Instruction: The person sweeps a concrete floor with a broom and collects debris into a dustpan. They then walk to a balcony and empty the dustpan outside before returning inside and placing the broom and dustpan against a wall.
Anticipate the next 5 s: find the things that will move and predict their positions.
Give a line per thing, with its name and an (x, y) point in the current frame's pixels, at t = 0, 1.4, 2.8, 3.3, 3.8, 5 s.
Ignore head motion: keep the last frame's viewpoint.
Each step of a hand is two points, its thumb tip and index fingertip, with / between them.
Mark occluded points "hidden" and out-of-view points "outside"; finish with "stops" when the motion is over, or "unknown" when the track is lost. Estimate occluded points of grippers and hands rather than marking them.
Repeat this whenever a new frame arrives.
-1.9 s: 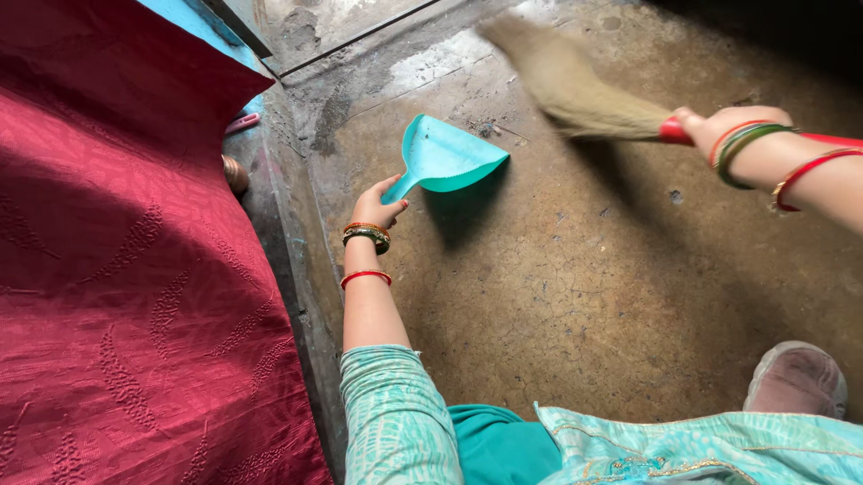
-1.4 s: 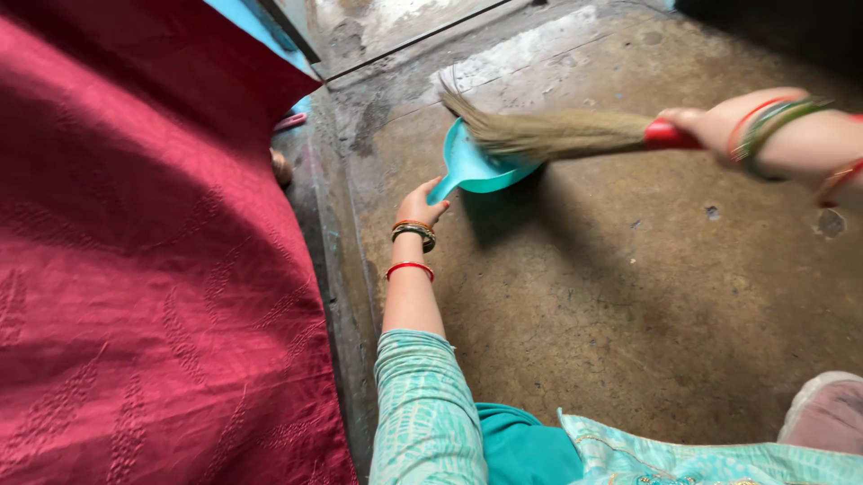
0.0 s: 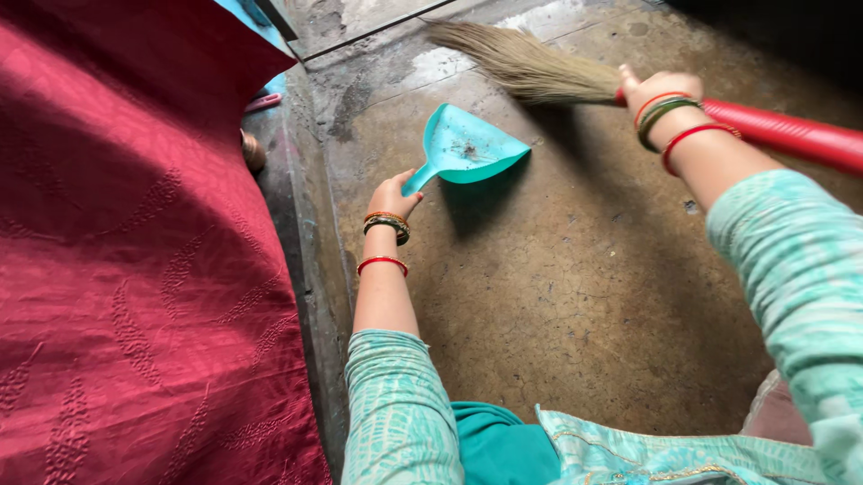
turquoise plastic dustpan: (464, 150) (461, 152) (407, 53) (414, 81) (392, 85) (431, 141)
grass broom with red handle: (600, 84) (649, 87) (598, 108) (556, 198) (607, 132) (604, 123)
left hand: (420, 194)/(410, 167) (417, 202)/(408, 175) (380, 157)/(365, 136) (374, 167)/(360, 150) (362, 172)/(346, 156) (387, 201)/(375, 184)
right hand: (641, 101)/(632, 66) (711, 123)/(684, 77) (628, 146)/(632, 123) (574, 212)/(592, 201) (625, 158)/(652, 146) (613, 140)/(638, 132)

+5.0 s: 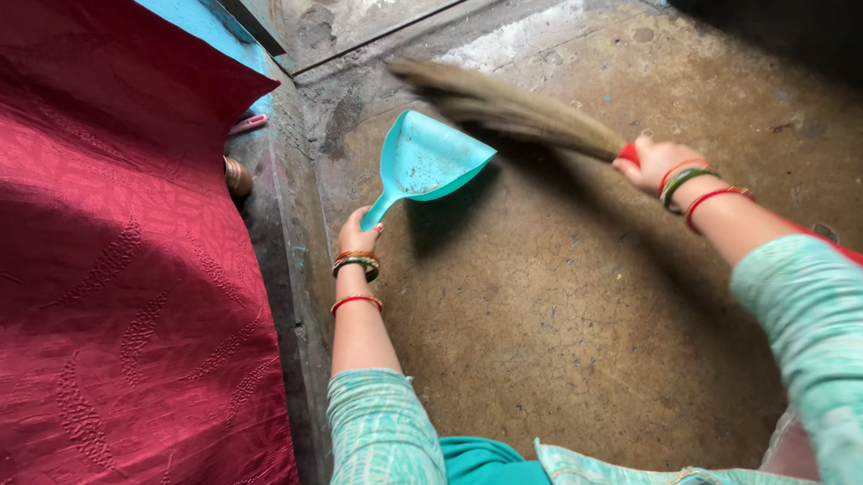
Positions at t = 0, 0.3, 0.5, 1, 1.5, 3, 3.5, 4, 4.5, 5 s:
turquoise plastic dustpan: (426, 162) (452, 154) (469, 147) (479, 148) (461, 166) (454, 173) (445, 183) stops
grass broom with red handle: (607, 144) (676, 84) (678, 125) (638, 165) (676, 107) (668, 148) (624, 133) (570, 195) (629, 162) (629, 160)
left hand: (381, 225)/(369, 208) (408, 212)/(396, 192) (422, 208)/(415, 179) (430, 199)/(432, 170) (405, 216)/(403, 189) (404, 217)/(402, 189) (387, 233)/(383, 205) (395, 230)/(391, 201) (387, 239)/(385, 211) (392, 236)/(385, 209)
right hand: (617, 163)/(644, 154) (676, 109)/(717, 103) (676, 150)/(712, 140) (654, 184)/(692, 190) (683, 131)/(734, 144) (695, 166)/(741, 169) (620, 162)/(656, 153) (584, 221)/(617, 220) (635, 191)/(680, 191) (644, 187)/(691, 196)

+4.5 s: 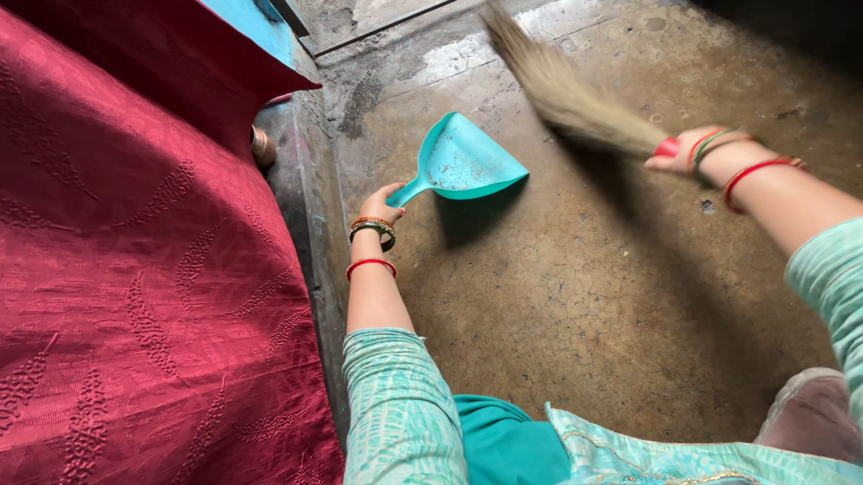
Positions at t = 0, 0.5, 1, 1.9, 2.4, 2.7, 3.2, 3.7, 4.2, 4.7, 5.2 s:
turquoise plastic dustpan: (461, 162) (464, 161) (453, 165) (385, 69) (375, 78) (377, 79) (384, 67) (384, 57) (391, 58) (394, 57) (427, 101)
grass broom with red handle: (639, 137) (642, 131) (595, 194) (536, 247) (572, 205) (589, 152) (494, 206) (560, 105) (595, 141) (555, 118) (693, 86)
left hand: (403, 211)/(401, 184) (408, 208)/(402, 182) (404, 211)/(396, 188) (369, 155)/(356, 138) (356, 169)/(343, 154) (358, 168)/(344, 155) (361, 164)/(346, 148) (359, 163)/(348, 147) (365, 163)/(355, 147) (367, 160)/(353, 145) (392, 179)/(379, 166)
right hand: (645, 165)/(687, 166) (656, 155)/(699, 165) (608, 211)/(642, 219) (552, 265)/(577, 253) (587, 225)/(613, 214) (596, 173)/(628, 165) (505, 220)/(526, 209) (560, 125)/(588, 125) (603, 165)/(639, 156) (559, 139)/(593, 127) (718, 120)/(739, 78)

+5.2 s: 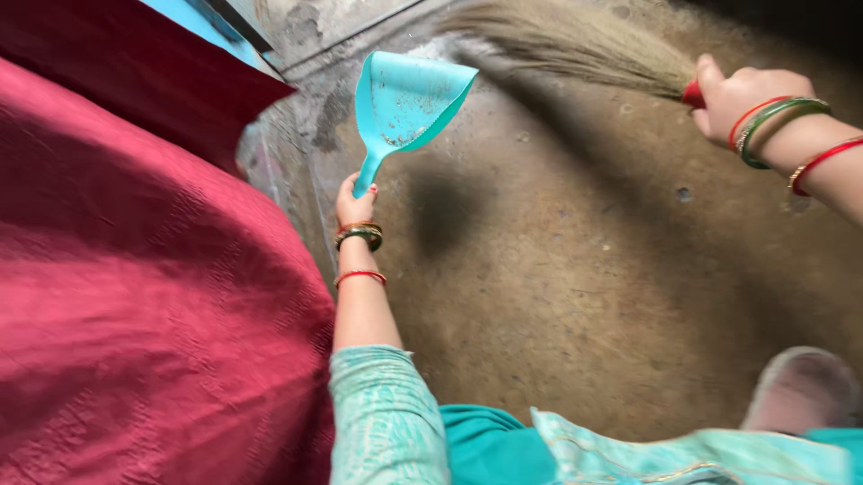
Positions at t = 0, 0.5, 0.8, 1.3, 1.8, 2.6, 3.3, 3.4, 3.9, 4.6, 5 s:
turquoise plastic dustpan: (406, 105) (485, 180) (507, 166) (518, 133) (509, 138) (497, 146) (481, 162) (481, 160) (478, 166) (472, 172) (459, 171)
grass broom with red handle: (667, 78) (685, 7) (660, 71) (712, 38) (712, 74) (671, 115) (689, 95) (665, 111) (659, 117) (650, 136) (649, 144)
left hand: (376, 186)/(362, 174) (444, 250)/(428, 235) (472, 235)/(456, 220) (487, 200)/(470, 184) (483, 196)/(466, 177) (463, 210)/(450, 191) (431, 214)/(422, 189) (429, 216)/(421, 192) (429, 222)/(419, 200) (422, 228)/(412, 205) (410, 233)/(399, 211)
right hand: (694, 111)/(712, 68) (707, 26)/(691, 3) (698, 84)/(675, 78) (748, 62)/(718, 34) (796, 83)/(722, 52) (741, 122)/(686, 104) (726, 116)/(707, 84) (705, 126)/(685, 112) (722, 153)/(676, 104) (718, 171)/(670, 124) (703, 182)/(670, 133)

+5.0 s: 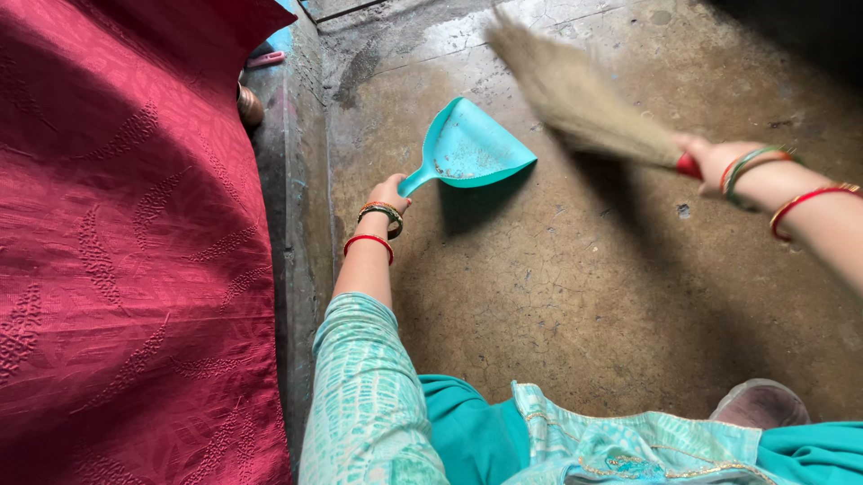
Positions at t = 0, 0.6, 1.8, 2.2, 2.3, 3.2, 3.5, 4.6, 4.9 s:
turquoise plastic dustpan: (468, 148) (478, 159) (455, 78) (410, 85) (405, 91) (383, 98) (393, 103) (425, 131) (444, 134)
grass broom with red handle: (657, 148) (665, 122) (619, 139) (546, 210) (551, 181) (643, 231) (639, 164) (633, 120) (711, 63)
left hand: (410, 201)/(404, 178) (413, 206)/(411, 183) (401, 177)/(396, 159) (377, 181)/(369, 165) (374, 185)/(365, 169) (365, 186)/(354, 172) (367, 191)/(355, 176) (378, 200)/(367, 182) (396, 188)/(386, 170)
right hand: (702, 193)/(681, 140) (700, 171)/(684, 111) (632, 177)/(634, 122) (569, 228)/(558, 196) (572, 202)/(566, 173) (671, 246)/(656, 208) (659, 188)/(656, 155) (655, 146)/(658, 107) (706, 108)/(734, 56)

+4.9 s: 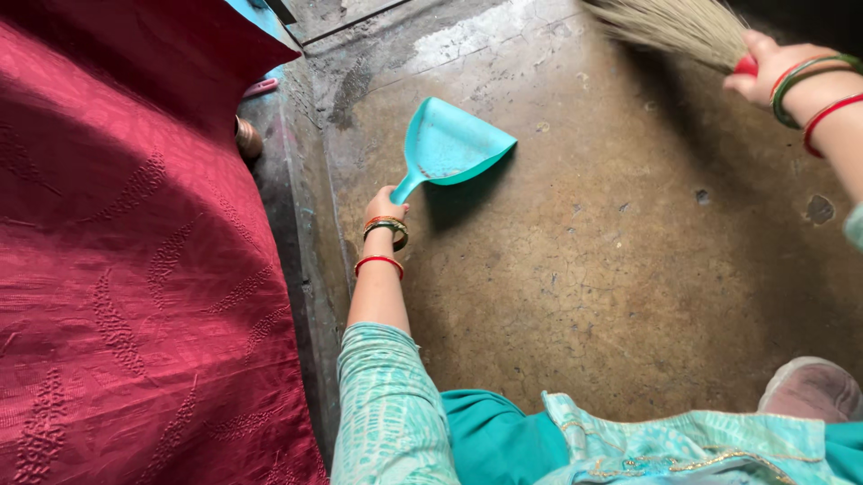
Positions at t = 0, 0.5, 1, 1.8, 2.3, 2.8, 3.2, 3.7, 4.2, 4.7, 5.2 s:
turquoise plastic dustpan: (449, 145) (462, 119) (452, 136) (441, 179) (466, 169) (431, 194) (422, 118) (353, 84) (326, 40) (330, 42) (338, 15)
grass broom with red handle: (723, 47) (631, 130) (680, 112) (698, 146) (619, 156) (623, 189) (654, 114) (593, 185) (518, 174) (533, 126) (556, 77)
left hand: (406, 206)/(393, 188) (428, 176)/(416, 150) (397, 191)/(392, 165) (369, 225)/(368, 199) (407, 228)/(400, 208) (376, 256)/(368, 233) (383, 200)/(373, 182) (350, 171)/(336, 155) (338, 161)/(322, 145) (338, 168)/(320, 150) (343, 149)/(327, 133)
right hand: (723, 93)/(746, 37) (682, 166)/(656, 115) (709, 159)/(703, 100) (723, 184)/(719, 126) (662, 202)/(637, 143) (661, 233)/(641, 179) (694, 168)/(677, 101) (618, 185)/(630, 175) (550, 157)/(533, 155) (571, 129)/(553, 112) (590, 85)/(573, 59)

